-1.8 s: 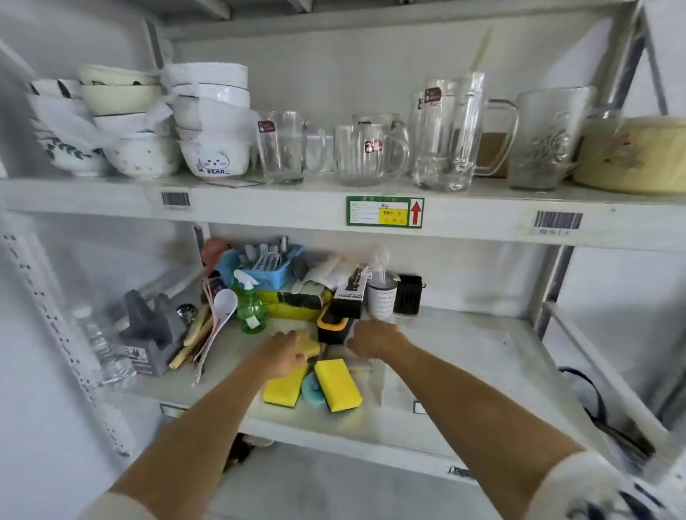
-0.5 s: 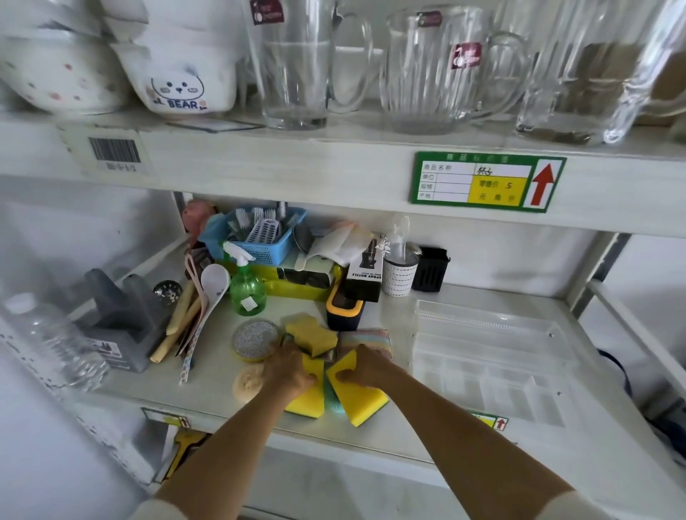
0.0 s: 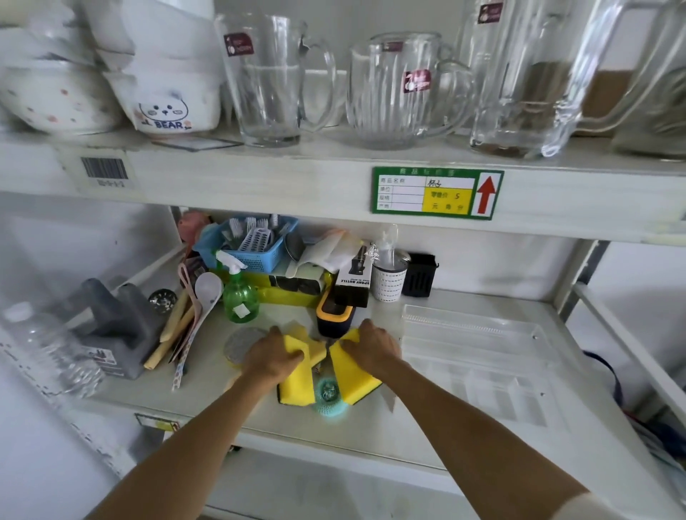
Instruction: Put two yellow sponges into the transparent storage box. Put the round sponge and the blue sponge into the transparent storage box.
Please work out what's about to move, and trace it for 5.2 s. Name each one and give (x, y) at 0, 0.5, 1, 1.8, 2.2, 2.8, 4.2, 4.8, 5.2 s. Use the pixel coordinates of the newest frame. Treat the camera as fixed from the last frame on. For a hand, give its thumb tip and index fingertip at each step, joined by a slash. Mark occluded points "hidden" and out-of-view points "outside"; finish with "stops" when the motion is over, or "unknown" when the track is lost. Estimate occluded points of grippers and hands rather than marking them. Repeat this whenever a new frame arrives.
yellow rectangular sponge with green pad: (297, 374) (388, 348) (404, 349) (419, 369) (411, 377) stops
yellow rectangular sponge with green pad: (354, 370) (421, 367) (424, 360) (430, 374) (426, 383) stops
round beige sponge: (235, 382) (235, 382) (235, 382) (235, 382) (235, 382) (235, 382) (341, 321) (467, 367) (457, 382)
round blue sponge: (329, 395) (329, 395) (329, 395) (329, 395) (329, 395) (329, 395) (381, 324) (500, 382) (498, 392)
left hand: (303, 350)/(278, 337) (385, 341)/(369, 302) (415, 355)/(400, 332) (427, 380)/(423, 348) (418, 388)/(414, 351) (389, 370)/(383, 342) (343, 319)/(332, 307) (459, 354)/(449, 327) (447, 366)/(449, 352)
right hand: (344, 340)/(363, 335) (423, 333)/(432, 309) (429, 355)/(439, 337) (441, 362)/(442, 349) (430, 362)/(433, 361) (407, 336)/(407, 334) (385, 315)/(396, 307) (510, 369)/(515, 359) (512, 381)/(511, 370)

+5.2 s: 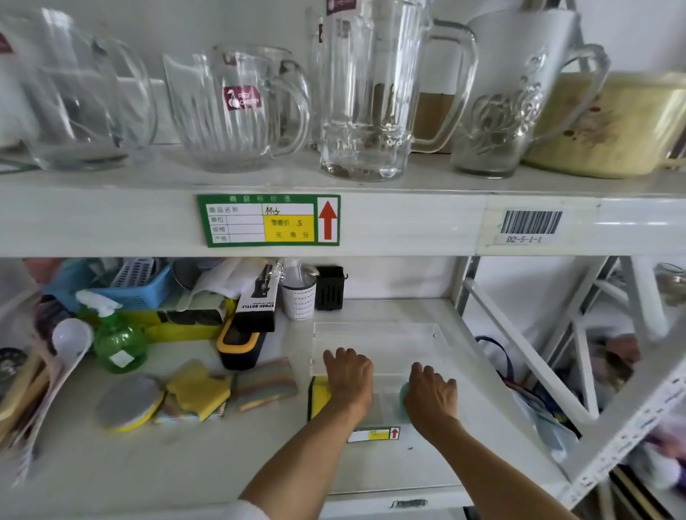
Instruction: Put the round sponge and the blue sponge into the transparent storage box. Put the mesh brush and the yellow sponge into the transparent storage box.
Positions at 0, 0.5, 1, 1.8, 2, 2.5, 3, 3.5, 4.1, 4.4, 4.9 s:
round beige sponge: (364, 398) (354, 419) (354, 412) (354, 401) stops
round blue sponge: (406, 397) (411, 413) (420, 404) stops
round silver mesh brush with yellow rim: (130, 403) (130, 403) (130, 403) (136, 400) (133, 400) (154, 345) (294, 307) (337, 319) (336, 332) (333, 332) (327, 331)
wavy yellow sponge: (197, 390) (197, 390) (197, 390) (188, 391) (185, 394) (206, 344) (353, 324) (445, 358) (442, 388) (443, 387) (447, 395)
left hand: (355, 382)/(357, 366) (358, 371)/(352, 366) (234, 352)/(237, 355) (136, 404)/(100, 407) (140, 408)/(95, 404) (156, 348)/(123, 337) (295, 313)/(271, 298) (335, 324)/(319, 306) (331, 332)/(323, 323) (331, 330)/(311, 316) (259, 340)/(261, 339)
right hand: (416, 384)/(415, 372) (404, 363)/(409, 357) (258, 351)/(261, 339) (210, 391)/(215, 380) (191, 397)/(208, 380) (209, 354)/(228, 339) (352, 330)/(369, 325) (453, 351)/(465, 346) (441, 380)/(453, 373) (446, 373)/(456, 372) (302, 342)/(304, 331)

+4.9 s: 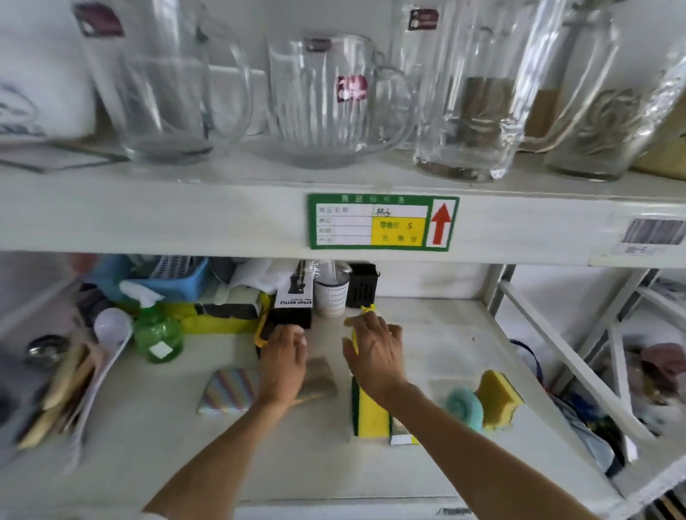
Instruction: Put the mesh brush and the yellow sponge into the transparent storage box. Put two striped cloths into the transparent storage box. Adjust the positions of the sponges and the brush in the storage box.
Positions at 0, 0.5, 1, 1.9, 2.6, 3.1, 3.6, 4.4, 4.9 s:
yellow rectangular sponge with green pad: (364, 413) (364, 413) (364, 413) (364, 413) (364, 413) (364, 413) (364, 413) (364, 413) (365, 395)
yellow rectangular sponge with green pad: (381, 416) (381, 416) (381, 416) (381, 416) (381, 416) (381, 416) (381, 416) (381, 416) (382, 395)
rainbow striped cloth: (229, 390) (254, 390) (237, 408) (353, 284) (437, 323) (439, 327) (432, 329) stops
rainbow striped cloth: (315, 381) (292, 386) (290, 393) (378, 328) (444, 342) stops
left hand: (302, 338)/(302, 337) (241, 392)/(242, 356) (242, 408)/(221, 384) (343, 284)/(339, 267) (420, 319)/(432, 311) (439, 322)/(438, 318) (420, 302)/(429, 296) (364, 446)/(361, 372) (369, 415)/(358, 361)
right hand: (348, 342)/(349, 331) (312, 385)/(305, 358) (303, 390)/(299, 358) (394, 335)/(393, 320) (457, 339)/(457, 325) (457, 334)/(450, 323) (454, 338)/(451, 318) (384, 438)/(383, 375) (382, 413)/(383, 360)

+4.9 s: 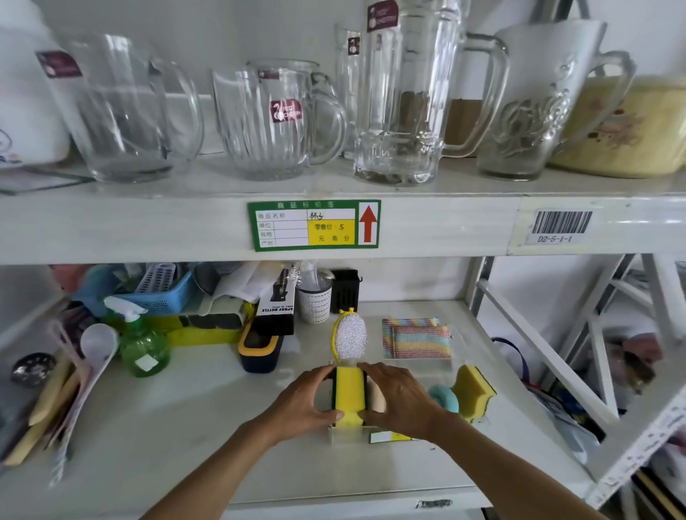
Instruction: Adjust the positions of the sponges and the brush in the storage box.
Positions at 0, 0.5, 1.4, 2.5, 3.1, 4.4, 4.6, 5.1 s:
round blue sponge: (444, 399) (444, 399) (425, 399) hidden (418, 395) stops
left hand: (345, 413)/(336, 362) (348, 402)/(334, 359) (384, 387)/(379, 376) (439, 379)/(443, 357) (452, 389)/(450, 374) (336, 341)/(321, 333) (332, 347)/(331, 349) (337, 328)/(338, 329)
right hand: (359, 411)/(360, 360) (364, 401)/(369, 348) (433, 389)/(434, 369) (470, 360)/(477, 352) (459, 369)/(464, 381) (367, 326)/(367, 301) (367, 331)/(358, 323) (376, 320)/(379, 317)

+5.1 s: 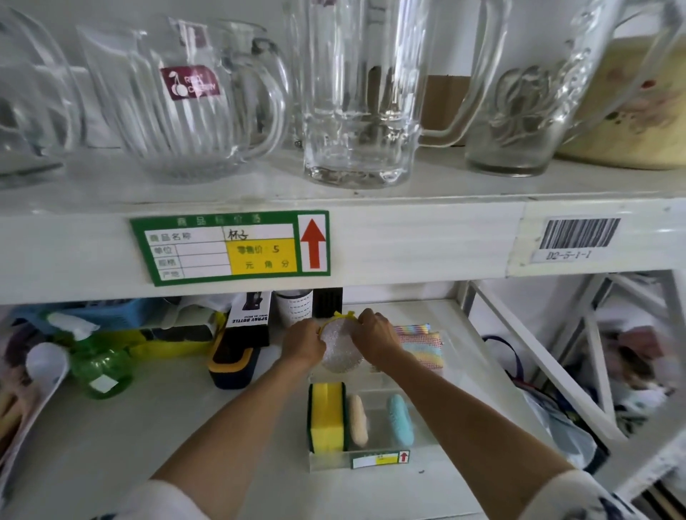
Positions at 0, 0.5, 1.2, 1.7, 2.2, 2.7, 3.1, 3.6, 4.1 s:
left hand: (316, 339)/(317, 340) (338, 331)/(342, 327) (380, 362)/(378, 359) (383, 356)/(377, 351) (318, 327)/(315, 320) (303, 367)/(314, 390) (291, 370)/(302, 390) (291, 368)/(301, 390) (333, 339)/(331, 341)
right hand: (359, 329)/(362, 325) (398, 311)/(396, 301) (438, 338)/(440, 338) (442, 342)/(441, 339) (467, 360)/(467, 360) (462, 373)/(459, 363) (444, 371)/(440, 369) (442, 372)/(439, 367) (429, 336)/(432, 338)

